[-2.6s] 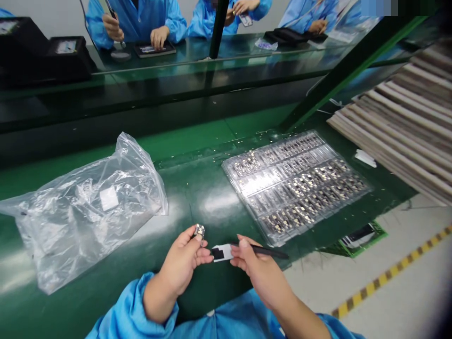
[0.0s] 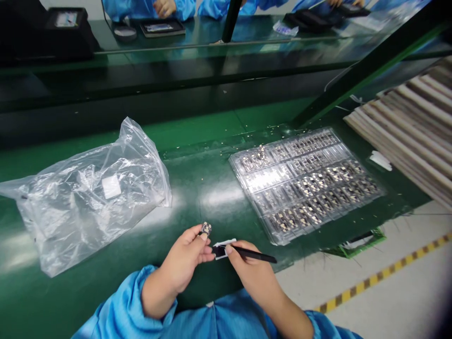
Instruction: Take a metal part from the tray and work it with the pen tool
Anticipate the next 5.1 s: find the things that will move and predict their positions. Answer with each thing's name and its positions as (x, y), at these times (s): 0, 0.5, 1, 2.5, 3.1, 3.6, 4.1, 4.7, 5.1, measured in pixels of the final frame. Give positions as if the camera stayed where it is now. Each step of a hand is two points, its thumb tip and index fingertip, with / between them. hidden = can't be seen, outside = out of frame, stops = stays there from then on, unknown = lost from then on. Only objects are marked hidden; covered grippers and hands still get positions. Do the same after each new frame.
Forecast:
black pen-like tweezers: (250, 254) (249, 250) (244, 243) (249, 239) (250, 239) (245, 244) (245, 244) (248, 244) (249, 242)
small shiny metal part: (206, 229) (210, 251) (208, 248) hidden (202, 240) (208, 246) stops
left hand: (209, 233)/(209, 229) (206, 267)/(216, 252) (211, 264)/(214, 251) (203, 258)/(211, 242) (201, 255)/(211, 241) (207, 259)/(213, 247) (211, 259)/(214, 246) (212, 260)/(215, 245) (208, 260)/(213, 248)
right hand: (229, 245)/(228, 246) (228, 244)/(227, 246) (226, 240)/(224, 245) (231, 237)/(228, 243) stops

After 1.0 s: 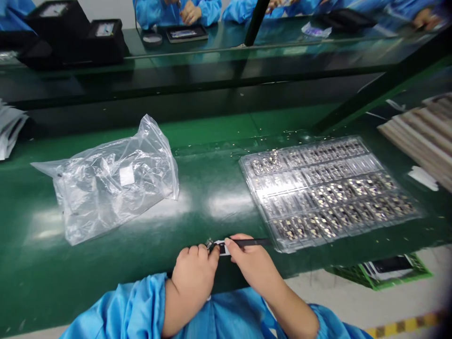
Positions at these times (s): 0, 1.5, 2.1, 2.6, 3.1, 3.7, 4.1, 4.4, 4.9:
small shiny metal part: (209, 244) hidden (203, 235) (210, 241) (212, 243) (212, 242) (211, 243) stops
left hand: (210, 259)/(215, 248) (203, 252)/(213, 238) (201, 248)/(212, 237) (207, 253)/(215, 243) (211, 254)/(215, 243) (211, 255)/(216, 242) (208, 254)/(214, 244) stops

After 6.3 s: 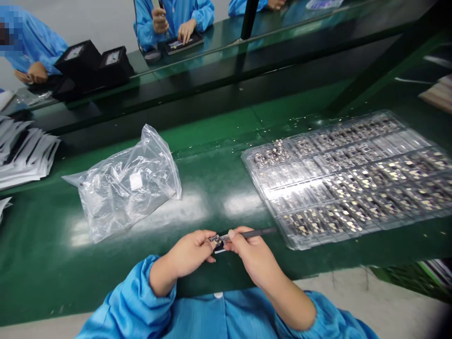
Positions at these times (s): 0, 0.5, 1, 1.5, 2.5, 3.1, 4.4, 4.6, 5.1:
black pen-like tweezers: (249, 234) (246, 235) (246, 236) (246, 257) (255, 253) (251, 249) (251, 255) (252, 251) (247, 248)
small shiny metal part: (215, 240) (217, 241) (216, 242) (215, 241) (216, 241) (218, 242) (217, 247) stops
right hand: (228, 229)/(229, 235) (226, 230)/(227, 236) (225, 231)/(225, 239) (224, 244)/(222, 246) (231, 244)/(229, 242) (228, 241)/(226, 244) (229, 246)/(225, 241) (229, 244)/(224, 240) (226, 243)/(222, 242)

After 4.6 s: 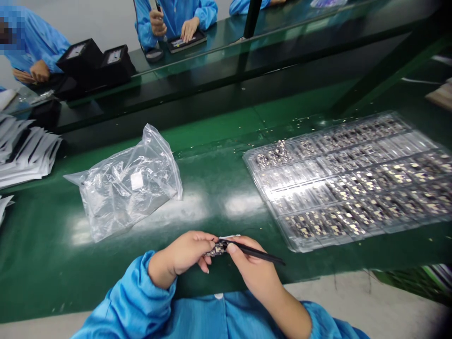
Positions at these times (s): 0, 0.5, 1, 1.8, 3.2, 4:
black pen-like tweezers: (254, 252) (248, 249) (254, 235) (248, 241) (237, 268) (238, 269)
left hand: (219, 244)/(222, 250) (219, 247)/(221, 252) (219, 243)/(222, 246) (219, 241)/(221, 242) stops
right hand: (230, 245)/(225, 240) (227, 244)/(222, 243) (235, 229)/(232, 232) (227, 234)/(227, 237) (220, 250)/(216, 249) (221, 251)/(218, 248)

